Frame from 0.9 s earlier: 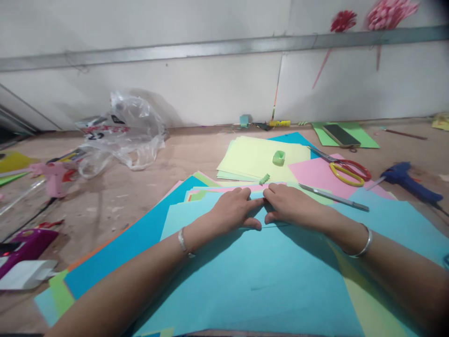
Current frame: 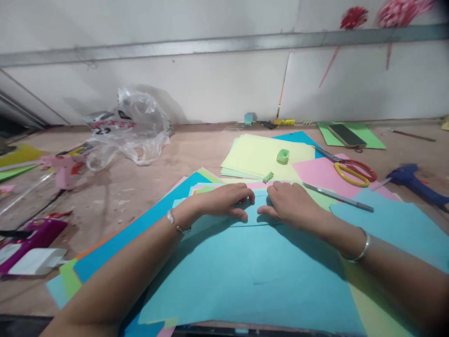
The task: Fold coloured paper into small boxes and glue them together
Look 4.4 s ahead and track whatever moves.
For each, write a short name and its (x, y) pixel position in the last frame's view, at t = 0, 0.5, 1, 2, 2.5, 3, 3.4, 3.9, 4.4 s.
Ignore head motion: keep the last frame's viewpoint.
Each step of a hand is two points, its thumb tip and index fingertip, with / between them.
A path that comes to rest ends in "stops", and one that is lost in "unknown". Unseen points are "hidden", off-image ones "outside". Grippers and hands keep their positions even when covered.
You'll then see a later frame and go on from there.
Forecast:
small light blue paper square: (257, 208) (258, 208) (260, 208) (271, 227) (269, 230) (253, 227) (255, 221) (250, 213) (254, 205)
left hand: (248, 220)/(251, 205) (249, 225)/(250, 205) (236, 231)/(240, 209) (246, 172)/(252, 173) (244, 200)/(262, 191) (246, 208)/(243, 201) (241, 217)/(249, 200) (243, 206)/(244, 199) (257, 219)/(254, 191)
right hand: (260, 212)/(272, 201) (268, 220)/(276, 203) (300, 215)/(299, 205) (286, 191)/(278, 197) (284, 188)/(278, 194) (269, 217)/(262, 226) (266, 228)/(256, 235) (270, 211)/(269, 211) (263, 206)/(266, 208)

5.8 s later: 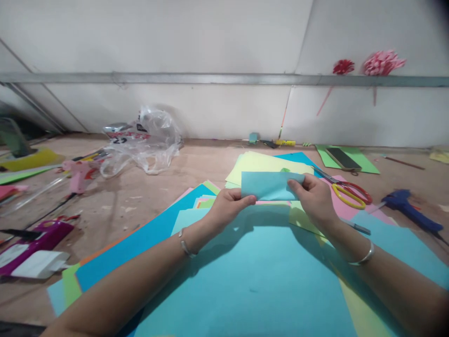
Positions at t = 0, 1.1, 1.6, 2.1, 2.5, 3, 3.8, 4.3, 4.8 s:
small light blue paper square: (271, 186) (265, 196) (266, 200) (262, 211) (258, 225) (259, 223) (262, 223) stops
left hand: (258, 199)/(251, 207) (242, 188)/(244, 186) (244, 192)/(245, 192) (243, 196)/(248, 201) (237, 215)/(243, 217) (240, 216)/(242, 222) (258, 221)/(252, 217) (260, 236)/(252, 221) (260, 256)/(254, 225)
right hand: (290, 181)/(298, 191) (287, 184)/(292, 191) (289, 184)/(289, 191) (281, 191)/(282, 197) (274, 209)/(277, 212) stops

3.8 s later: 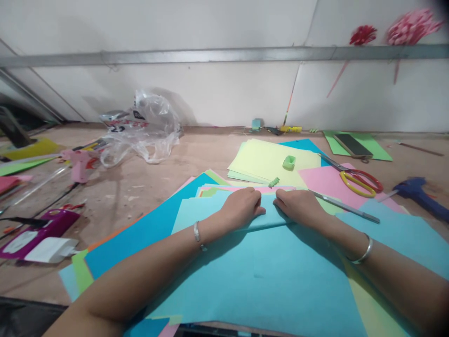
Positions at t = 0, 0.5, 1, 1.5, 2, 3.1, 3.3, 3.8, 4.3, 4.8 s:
left hand: (262, 210)/(256, 206) (264, 225)/(256, 209) (264, 244)/(258, 214) (269, 231)/(258, 214) (262, 224)/(259, 214) (262, 225)/(258, 212) (262, 225)/(258, 212) (257, 236)/(254, 213) (234, 234)/(231, 216) (250, 214)/(246, 199)
right hand: (278, 200)/(282, 201) (278, 200)/(281, 200) (277, 200)/(281, 200) (278, 200)/(281, 200) (281, 199)/(284, 197) (291, 242)/(286, 241) (297, 220)/(295, 225) (280, 224)/(284, 221) stops

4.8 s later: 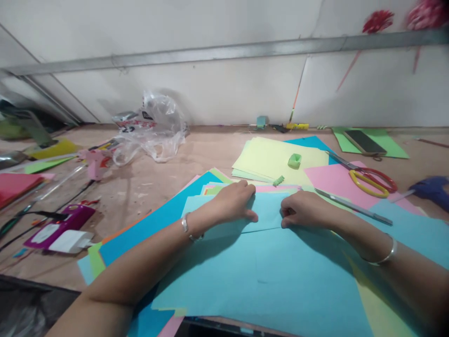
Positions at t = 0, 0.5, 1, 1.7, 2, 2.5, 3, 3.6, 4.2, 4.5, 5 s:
small light blue paper square: (265, 212) (265, 213) (269, 184) (270, 177) (272, 176) (271, 172) (270, 170) (271, 171) (267, 167) (274, 167) (272, 170)
left hand: (254, 212)/(250, 198) (250, 217)/(248, 206) (251, 174)/(248, 174) (254, 179)/(249, 171) (253, 180)/(250, 174) (253, 182)/(250, 177) (256, 182)/(250, 177) (256, 181)/(248, 177) (257, 175)/(250, 185) (239, 162)/(237, 166) (233, 157)/(254, 172)
right hand: (283, 224)/(288, 222) (283, 197)/(281, 193) (290, 179)/(301, 188) (293, 174)/(302, 186) (294, 175)/(302, 185) (290, 180)/(292, 185) (293, 174)/(302, 184) (291, 175)/(301, 184) (277, 194)/(280, 197) (290, 189)/(298, 192) (289, 187)/(293, 189)

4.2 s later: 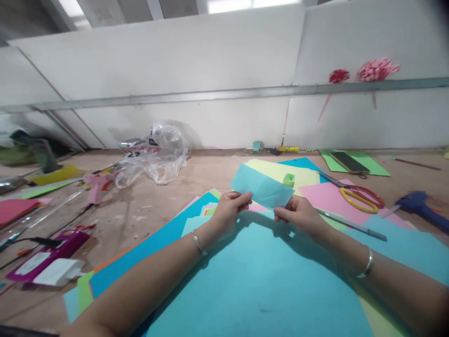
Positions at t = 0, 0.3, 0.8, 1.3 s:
small light blue paper square: (262, 186) (269, 186) (267, 189) (260, 201)
left hand: (254, 194)/(248, 204) (237, 182)/(235, 187) (231, 178)/(251, 191) (249, 191)/(252, 184)
right hand: (273, 212)/(277, 216) (285, 207)/(292, 210) (284, 205)/(288, 206) (273, 221)/(265, 197)

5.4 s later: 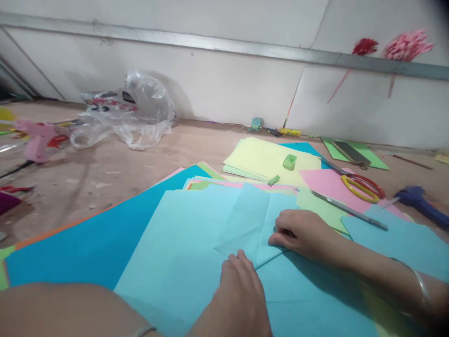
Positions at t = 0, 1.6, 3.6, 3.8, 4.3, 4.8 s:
left hand: (254, 292)/(251, 265) (277, 313)/(266, 263) unknown
right hand: (269, 237)/(285, 242) (269, 238)/(283, 244) (298, 246)/(292, 241) (291, 234)/(290, 232) (295, 201)/(271, 200) (295, 233)/(287, 240)

